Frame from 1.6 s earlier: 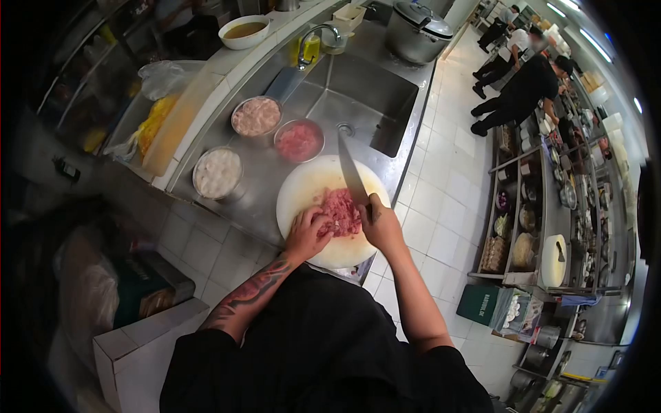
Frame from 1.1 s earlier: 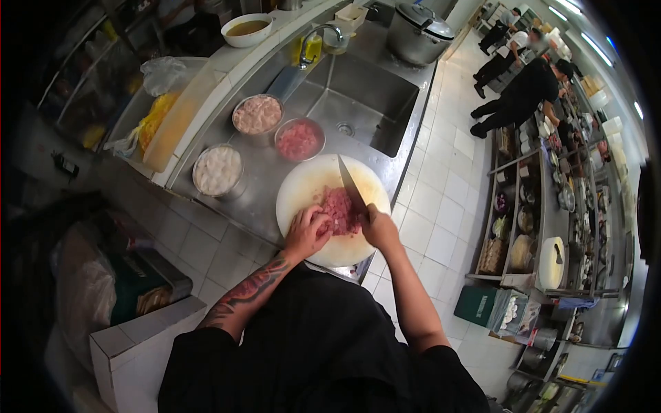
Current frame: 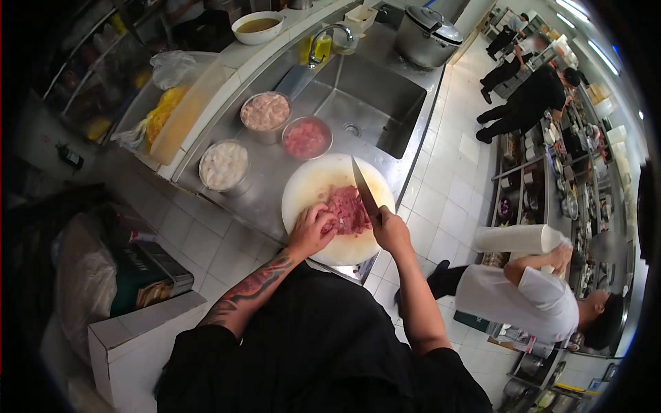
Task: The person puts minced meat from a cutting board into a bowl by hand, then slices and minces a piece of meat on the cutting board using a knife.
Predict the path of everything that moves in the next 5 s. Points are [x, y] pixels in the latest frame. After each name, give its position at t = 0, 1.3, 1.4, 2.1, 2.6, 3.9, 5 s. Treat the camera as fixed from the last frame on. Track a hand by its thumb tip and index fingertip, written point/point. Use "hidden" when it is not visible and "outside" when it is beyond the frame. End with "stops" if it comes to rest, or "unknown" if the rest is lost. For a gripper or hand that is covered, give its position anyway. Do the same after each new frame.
right hand: [372, 216]/[380, 212] [367, 218]/[374, 212] [369, 215]/[378, 208] [377, 220]/[384, 215] [363, 233]/[370, 221] [366, 235]/[370, 226] [366, 232]/[371, 228]

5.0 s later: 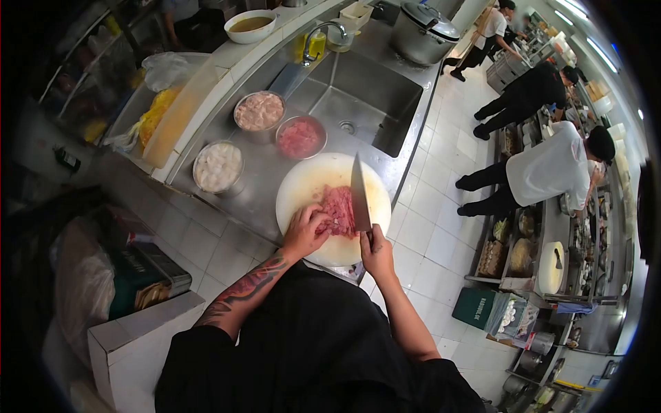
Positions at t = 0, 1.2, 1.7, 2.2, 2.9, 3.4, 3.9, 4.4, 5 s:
large steel chef's knife: [360, 201] [360, 204] [355, 203] [376, 200] [354, 201] [360, 207] [363, 193] [351, 182] [352, 183]
left hand: [328, 229]/[328, 216] [327, 229]/[327, 216] [328, 226]/[326, 212] [318, 195]/[321, 185] [327, 219]/[325, 196] [334, 199]/[327, 178] [334, 223]/[334, 197] [327, 225]/[323, 200] [326, 225]/[324, 201]
right hand: [361, 233]/[366, 228] [360, 233]/[366, 234] [357, 234]/[363, 227] [370, 233]/[377, 229] [362, 228]/[370, 226] [363, 234]/[373, 232] [368, 218]/[376, 216] [355, 204]/[363, 202] [356, 207]/[364, 204]

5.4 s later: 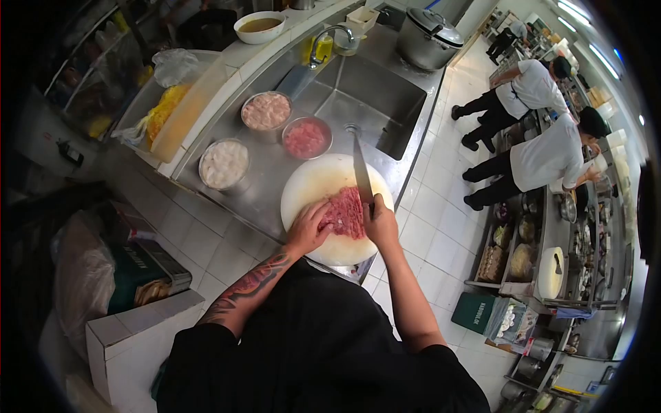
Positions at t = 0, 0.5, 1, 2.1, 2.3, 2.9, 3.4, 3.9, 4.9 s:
large steel chef's knife: [362, 178] [364, 185] [361, 194] [371, 205] [381, 202] [376, 211] [366, 205] [366, 195] [338, 203]
right hand: [363, 205]/[371, 203] [367, 206]/[374, 207] [362, 216]/[371, 215] [373, 231]/[381, 231] [378, 230]/[386, 228] [375, 234]/[383, 236] [367, 233]/[374, 230] [371, 225]/[378, 219] [347, 229]/[355, 224]

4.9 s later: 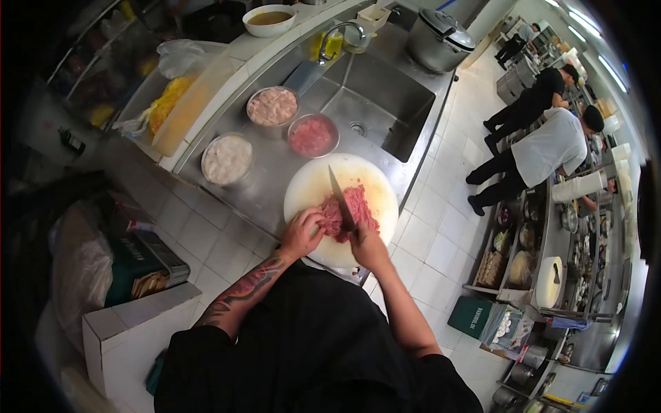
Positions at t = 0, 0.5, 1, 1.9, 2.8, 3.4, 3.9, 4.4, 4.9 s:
large steel chef's knife: [342, 204] [349, 200] [352, 193] [348, 203] [356, 187] [351, 194] [348, 202] [359, 203] [359, 211]
left hand: [322, 224]/[321, 213] [322, 225]/[322, 216] [322, 225]/[322, 216] [346, 267]/[344, 263] [322, 229]/[326, 221] [322, 228]/[327, 221] [323, 227]/[326, 221] [322, 225]/[321, 216] [321, 226]/[321, 216]
right hand: [350, 231]/[358, 226] [352, 231]/[359, 226] [356, 225]/[365, 219] [359, 221]/[364, 214] [361, 214]/[369, 211] [359, 217]/[366, 211] [360, 223]/[366, 218] [362, 235]/[370, 224] [357, 245]/[363, 238]

